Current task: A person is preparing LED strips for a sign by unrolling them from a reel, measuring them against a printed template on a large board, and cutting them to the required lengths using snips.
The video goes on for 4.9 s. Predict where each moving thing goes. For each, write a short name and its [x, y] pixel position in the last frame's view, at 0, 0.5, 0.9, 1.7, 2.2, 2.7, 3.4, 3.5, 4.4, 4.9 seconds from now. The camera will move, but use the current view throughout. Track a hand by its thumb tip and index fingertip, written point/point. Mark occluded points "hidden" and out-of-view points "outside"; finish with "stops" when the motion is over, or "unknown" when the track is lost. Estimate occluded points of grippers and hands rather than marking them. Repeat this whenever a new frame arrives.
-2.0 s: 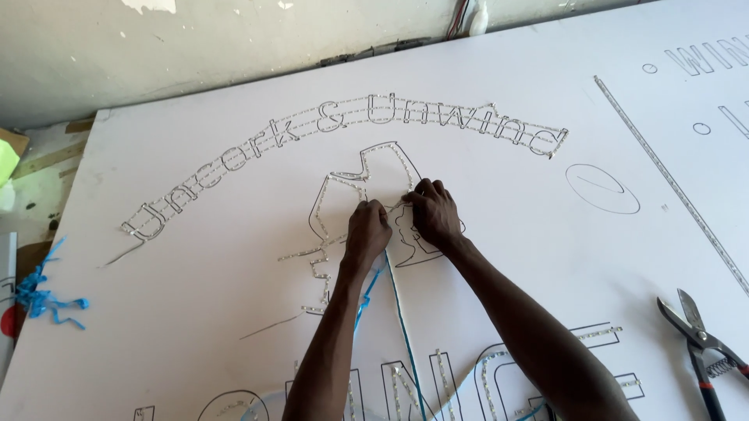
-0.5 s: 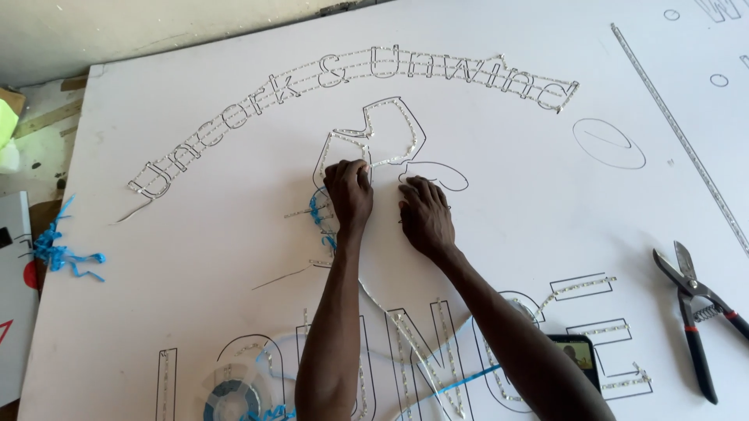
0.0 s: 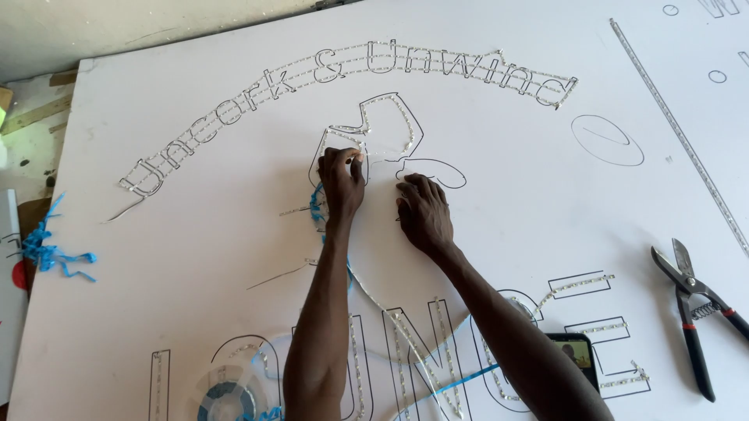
white LED strip: [357, 281] [360, 284] [359, 279] [354, 274] [353, 268] [359, 280] [339, 244] [401, 179] [405, 245] [422, 245]
blue backing tape of the LED strip: [318, 210] [318, 210] [318, 210] [318, 210] [318, 210] [321, 221] [330, 255] [371, 233] [378, 258] [397, 256]
left hand: [360, 155]/[359, 155] [358, 155]/[358, 155] [363, 157]/[361, 158] [363, 157]/[359, 163] [366, 156]/[358, 164] [375, 167]/[374, 180] [386, 179]/[397, 167] [388, 167]/[408, 154] [401, 161]/[401, 160] [403, 158]/[399, 163]
right hand: [400, 201]/[399, 188] [432, 195]/[426, 193] [409, 223]/[404, 222] [397, 199]/[398, 183] [405, 176]/[399, 157] [403, 175]/[398, 168] [402, 176]/[405, 171] [404, 183]/[404, 171] [423, 188]/[409, 177] [435, 167]/[432, 160]

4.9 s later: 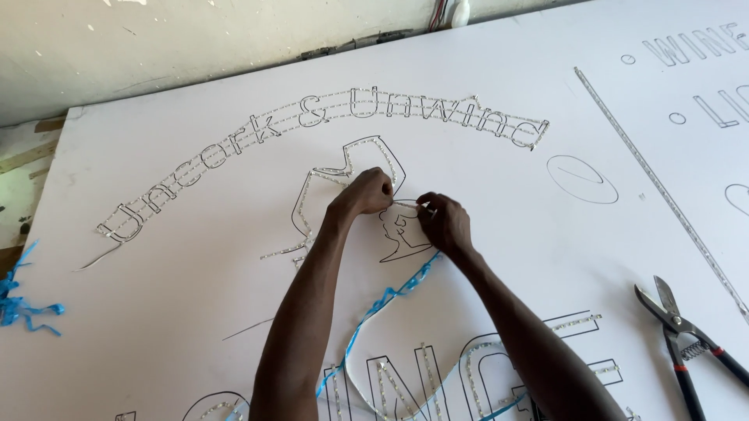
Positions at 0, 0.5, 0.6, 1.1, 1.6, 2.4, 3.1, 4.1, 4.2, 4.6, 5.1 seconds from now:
white LED strip: [410, 288] [411, 288] [410, 288] [430, 280] [438, 280] [446, 247] [443, 235] [343, 257] [353, 240] [341, 265] [341, 270]
blue backing tape of the LED strip: [384, 301] [399, 290] [398, 290] [412, 283] [417, 284] [381, 328] [362, 331] [329, 234] [292, 253] [301, 251] [301, 251]
left hand: [389, 200]/[384, 205] [383, 200]/[387, 192] [382, 202]/[391, 194] [429, 227]/[423, 206] [440, 234]/[430, 210] [447, 246]/[440, 228] [443, 239]/[439, 242] [280, 216]/[247, 201] [350, 224]/[329, 201] [421, 236]/[424, 234] [439, 245]/[447, 242]
right hand: [420, 209]/[417, 202] [426, 205]/[425, 201] [425, 205]/[425, 202] [437, 210]/[430, 203] [443, 218]/[437, 211] [452, 242]/[448, 232] [451, 220]/[439, 222] [445, 228]/[446, 226] [446, 229]/[448, 227] [447, 225]/[443, 226] [446, 218]/[436, 223]

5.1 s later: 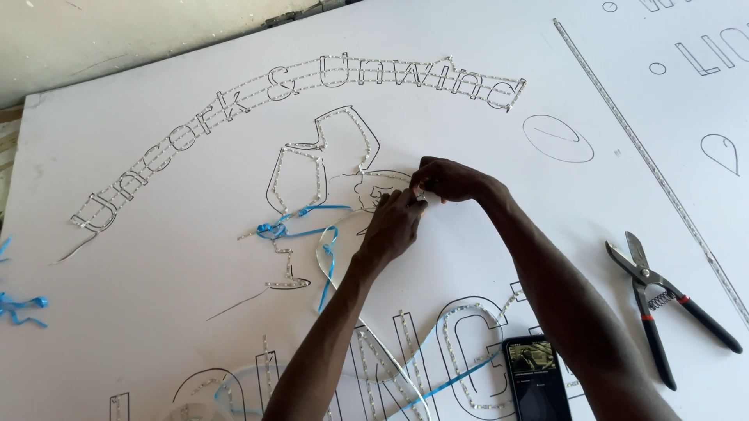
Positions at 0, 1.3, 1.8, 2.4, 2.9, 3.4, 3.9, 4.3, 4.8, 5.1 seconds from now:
white LED strip: [321, 246] [316, 244] [332, 276] [348, 288] [345, 266] [344, 268] [349, 276] [350, 277] [347, 274] [341, 269]
left hand: [416, 214]/[425, 211] [407, 193]/[396, 182] [390, 189]/[382, 194] [395, 179]/[386, 177] [369, 183]/[369, 177] [364, 177]/[363, 177] [371, 171]/[364, 175] [371, 175]/[365, 178] stops
right hand: [422, 187]/[413, 192] [419, 197]/[413, 181] [421, 193]/[415, 189] [425, 200]/[406, 194] [425, 204]/[399, 187] [422, 202]/[396, 182] [387, 182]/[392, 172] [394, 179]/[393, 176] [397, 187]/[384, 185] [399, 190]/[380, 185]

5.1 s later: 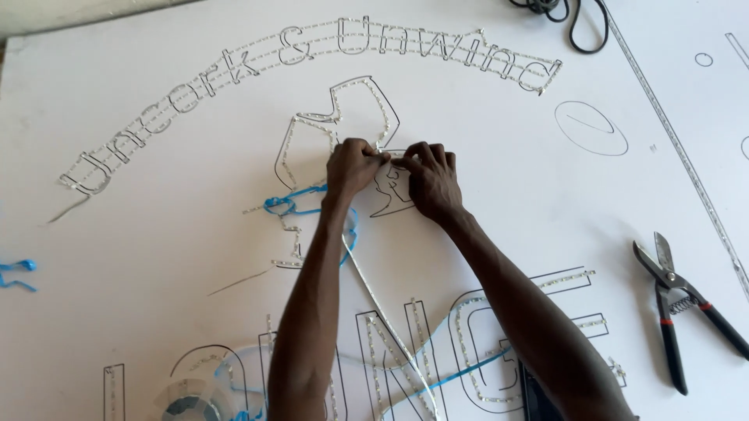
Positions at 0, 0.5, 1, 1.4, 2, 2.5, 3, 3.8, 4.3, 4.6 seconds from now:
white LED strip: [349, 251] [344, 255] [356, 286] [370, 309] [403, 268] [393, 226] [398, 216] [398, 221] [405, 220] [408, 215]
blue backing tape of the LED strip: [282, 205] [282, 205] [282, 205] [288, 208] [354, 283] [363, 291] stops
left hand: [386, 155]/[378, 161] [368, 169]/[367, 178] [386, 177]/[379, 183] [389, 184]/[385, 200] [412, 339]/[404, 352] [380, 198]/[388, 178] [390, 183]/[392, 171] [390, 198]/[397, 184] [393, 200]/[394, 198] [388, 198]/[396, 191]
right hand: [416, 172]/[396, 166] [414, 173]/[393, 166] [389, 167]/[395, 167] [391, 166]/[393, 162] [402, 208]/[410, 185] [402, 240]/[396, 224] [406, 236]/[399, 222] [397, 246]/[383, 244] [408, 245]/[395, 242] [420, 237]/[410, 227]

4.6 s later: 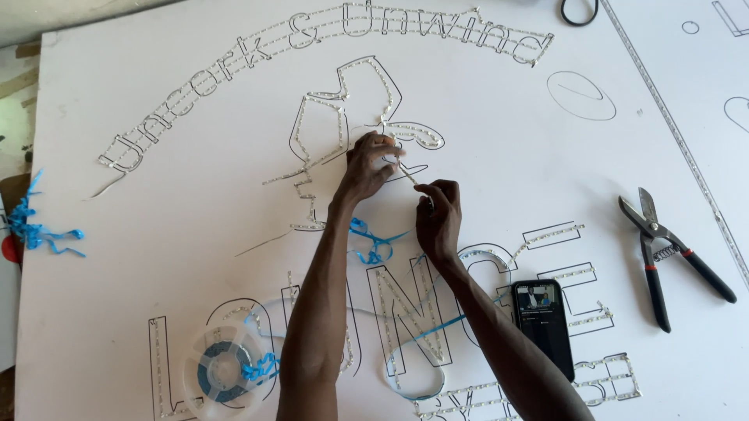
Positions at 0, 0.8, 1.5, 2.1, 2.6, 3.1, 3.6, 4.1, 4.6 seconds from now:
white LED strip: [414, 182] [428, 181] [435, 170] [437, 167] [437, 166] [424, 170] [431, 175] [438, 169] [442, 173]
blue backing tape of the LED strip: [374, 246] [375, 243] [383, 218] [382, 214] [382, 210] [379, 215] [377, 214] [385, 211] [386, 212]
left hand: [396, 169]/[402, 162] [402, 169]/[400, 168] [404, 172]/[401, 169] [406, 171]/[401, 169] [409, 171]/[401, 169] [401, 170]/[405, 168] [402, 174]/[405, 169] [405, 172]/[405, 161] [416, 168]/[405, 156]
right hand: [425, 201]/[416, 192] [439, 186]/[433, 181] [449, 171]/[435, 171] [459, 169]/[443, 167] [458, 166]/[444, 165] [443, 173]/[425, 173] [457, 179]/[440, 181] [463, 170]/[448, 168] [451, 179]/[444, 169]

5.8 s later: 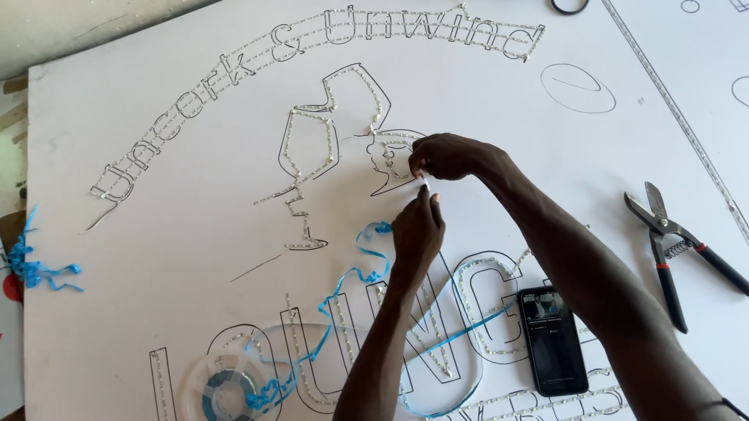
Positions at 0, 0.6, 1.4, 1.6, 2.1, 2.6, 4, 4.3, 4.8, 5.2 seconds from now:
white LED strip: [426, 187] [405, 187] [408, 196] [407, 194] [397, 189] [393, 187] [355, 194] [316, 193] [370, 192] [367, 190]
blue backing tape of the LED strip: [374, 240] [355, 237] [345, 236] [345, 235] [368, 264] [369, 263] [355, 261] [322, 241] [320, 234] [320, 234]
left hand: [435, 197]/[428, 190] [409, 200]/[402, 192] [405, 204]/[399, 209] [402, 203]/[398, 209] [384, 195]/[385, 204] [383, 191]/[383, 201] [339, 189]/[340, 196] [243, 202]/[224, 178] [366, 198]/[367, 196] [359, 189]/[360, 190]
right hand: [428, 168]/[414, 176] [424, 170]/[417, 177] [422, 173]/[423, 172] [422, 170]/[426, 171] [422, 169]/[416, 168] [421, 171]/[419, 171] [416, 189]/[396, 189] [416, 188]/[393, 186] [416, 192]/[386, 190] [414, 195]/[385, 189]

